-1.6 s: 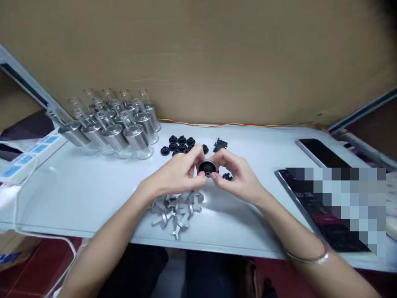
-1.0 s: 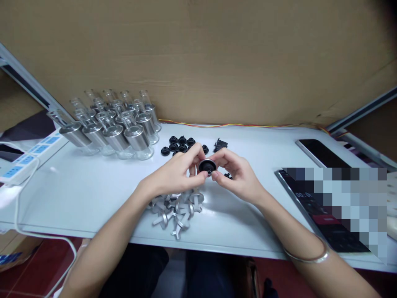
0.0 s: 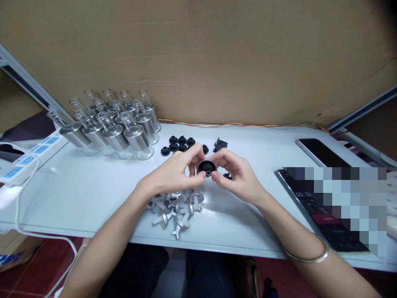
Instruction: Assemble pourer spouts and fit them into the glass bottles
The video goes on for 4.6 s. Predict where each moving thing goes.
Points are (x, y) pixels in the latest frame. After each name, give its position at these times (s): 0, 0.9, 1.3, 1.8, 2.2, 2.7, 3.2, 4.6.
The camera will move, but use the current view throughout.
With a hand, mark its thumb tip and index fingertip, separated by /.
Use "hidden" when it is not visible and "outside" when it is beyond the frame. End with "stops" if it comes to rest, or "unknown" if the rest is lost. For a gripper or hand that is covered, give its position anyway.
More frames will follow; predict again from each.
silver pourer spout with black stopper: (207, 168) (204, 171) (206, 158) (203, 158) (205, 158) (204, 159) (205, 160) (213, 162)
black spout flip lid: hidden hidden hidden hidden hidden (223, 158) (226, 162) (217, 148)
left hand: (204, 175)/(200, 167) (203, 183)/(196, 173) (206, 170)/(201, 156) (204, 167)/(208, 157) (205, 168)/(214, 155) (201, 168)/(210, 160) (202, 169)/(211, 163) (206, 171)/(217, 166)
right hand: (210, 173)/(210, 167) (209, 180)/(212, 176) (208, 167)/(215, 159) (205, 168)/(209, 158) (210, 161)/(211, 158) (230, 157)/(224, 159) (233, 161)/(230, 164) (218, 155)/(224, 153)

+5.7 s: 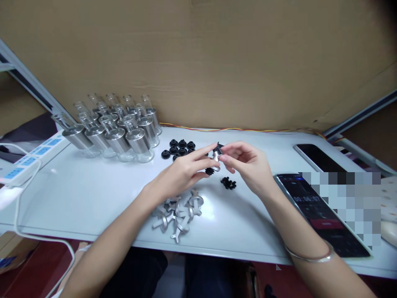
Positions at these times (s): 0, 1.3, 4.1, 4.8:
silver pourer spout with black stopper: (213, 164) (211, 162) (125, 114) (132, 92)
black spout flip lid: (218, 150) (212, 147) (118, 100) (121, 66)
left hand: (204, 172)/(218, 169) (206, 169)/(214, 162) (134, 123)/(129, 116) (155, 123)/(136, 98)
right hand: (218, 156)/(222, 153) (215, 167)/(217, 156) unknown

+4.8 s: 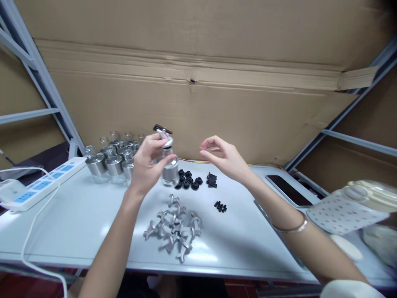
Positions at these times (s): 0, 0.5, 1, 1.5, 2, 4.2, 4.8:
silver pourer spout with black stopper: (166, 141) (204, 166) (202, 167) (203, 172) (203, 174) (146, 151) (147, 151)
black spout flip lid: (163, 129) (205, 157) (202, 160) (203, 164) (204, 166) (146, 145) (147, 144)
glass bottle with steel sleeve: (170, 170) (200, 190) (199, 194) (199, 194) (199, 195) (151, 172) (152, 170)
left hand: (175, 157)/(168, 144) (209, 180)/(211, 172) (207, 183)/(207, 176) (206, 181)/(204, 180) (207, 183)/(203, 179) (151, 154)/(139, 142) (174, 202)/(175, 194)
right hand: (201, 152)/(203, 150) (212, 171)/(206, 162) (206, 164)/(199, 160) (205, 168)/(202, 168) (208, 169)/(205, 171) unknown

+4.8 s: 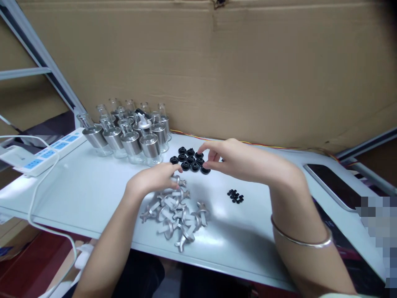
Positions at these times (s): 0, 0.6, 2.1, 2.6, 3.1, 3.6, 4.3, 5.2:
silver pourer spout: (176, 179) (200, 155) (198, 172) (199, 175) (198, 177) (199, 177) (201, 177) (202, 177)
small black spout tip: hidden hidden hidden (234, 187) (225, 182) (223, 174) (211, 174) (210, 176)
left hand: (178, 185)/(181, 175) (198, 157)/(202, 155) (201, 175)/(201, 174) (200, 177)/(201, 178) (200, 179)/(201, 179) (201, 181)/(202, 181) (204, 181)/(205, 182) (206, 182)/(207, 181)
right hand: (206, 164)/(199, 159) (216, 159)/(212, 159) (230, 185)/(226, 185) (233, 189)/(234, 191) (228, 181)/(227, 185) (225, 171)/(225, 177) (214, 175)/(208, 171) (212, 179)/(210, 177)

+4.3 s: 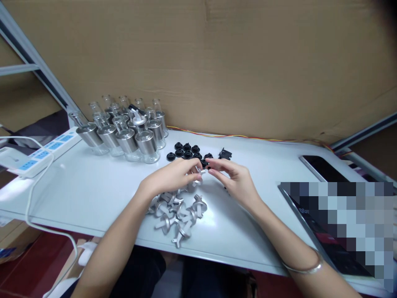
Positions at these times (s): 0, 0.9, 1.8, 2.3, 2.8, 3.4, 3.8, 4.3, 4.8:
silver pourer spout: (198, 172) (199, 172) (200, 170) (202, 171) (202, 172) (206, 172) (204, 170) (206, 169) (216, 154)
left hand: (201, 176)/(201, 176) (203, 176)/(204, 175) (202, 172)/(203, 175) (204, 173)/(204, 179) (204, 175)/(204, 176) (208, 174)/(203, 171) (206, 178)/(207, 166) (207, 178)/(209, 166) (185, 154)/(188, 153)
right hand: (210, 169)/(204, 165) (209, 173)/(207, 172) (209, 170)/(210, 172) (212, 170)/(212, 176) (210, 172)/(208, 174) (214, 166)/(219, 180) (213, 165)/(223, 181) (216, 163)/(223, 185) (228, 155)/(224, 160)

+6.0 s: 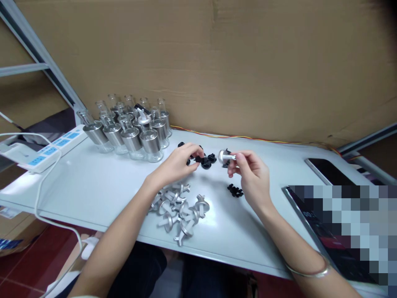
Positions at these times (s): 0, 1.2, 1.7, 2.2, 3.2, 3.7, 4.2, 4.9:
silver pourer spout: (225, 157) (217, 164) (216, 165) (216, 162) (215, 164) (216, 167) stops
black ribbed stopper: (197, 160) (206, 166) (207, 163) (207, 160) (206, 161) (208, 165) (209, 167) (214, 166)
left hand: (196, 163)/(201, 161) (203, 168)/(206, 169) (203, 165)/(206, 166) (203, 160)/(205, 156) (204, 166)/(207, 158) (208, 169)/(208, 165) (208, 170)/(208, 169) (211, 169)/(217, 161)
right hand: (238, 152)/(233, 160) (228, 157)/(222, 161) (224, 165)/(221, 165) (220, 164)/(223, 162) (216, 168)/(217, 165) (217, 169)/(219, 170) (216, 169)/(218, 172) (217, 167)/(215, 162)

